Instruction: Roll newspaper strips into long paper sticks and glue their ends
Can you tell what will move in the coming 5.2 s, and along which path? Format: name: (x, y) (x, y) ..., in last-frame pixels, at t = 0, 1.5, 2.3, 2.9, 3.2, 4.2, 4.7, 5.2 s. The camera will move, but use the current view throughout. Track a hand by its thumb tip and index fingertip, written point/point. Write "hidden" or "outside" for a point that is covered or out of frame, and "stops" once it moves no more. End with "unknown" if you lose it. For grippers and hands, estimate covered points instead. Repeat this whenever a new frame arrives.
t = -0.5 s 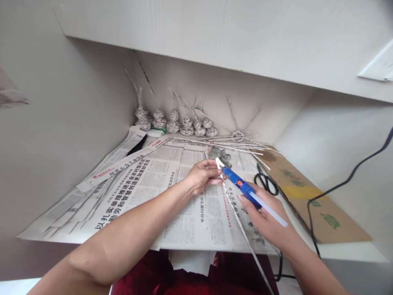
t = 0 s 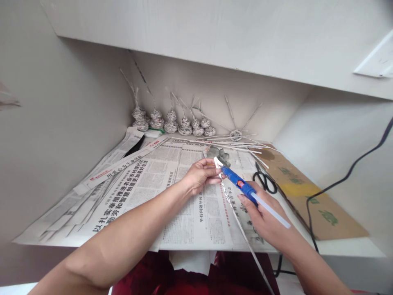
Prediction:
blue hot glue gun: (245, 188) (260, 186) (253, 192) (252, 191) (249, 191) (249, 192) (276, 184) (321, 185)
long rolled newspaper stick: (240, 225) (243, 228) (242, 228) (243, 227) (242, 226) (242, 226) (243, 227) (246, 230)
right hand: (243, 196)/(241, 185) (261, 194)/(259, 182) (251, 202)/(247, 187) (252, 202)/(248, 189) (250, 203)/(246, 190) (249, 202)/(247, 193) (273, 194)/(272, 184) (334, 197)/(324, 187)

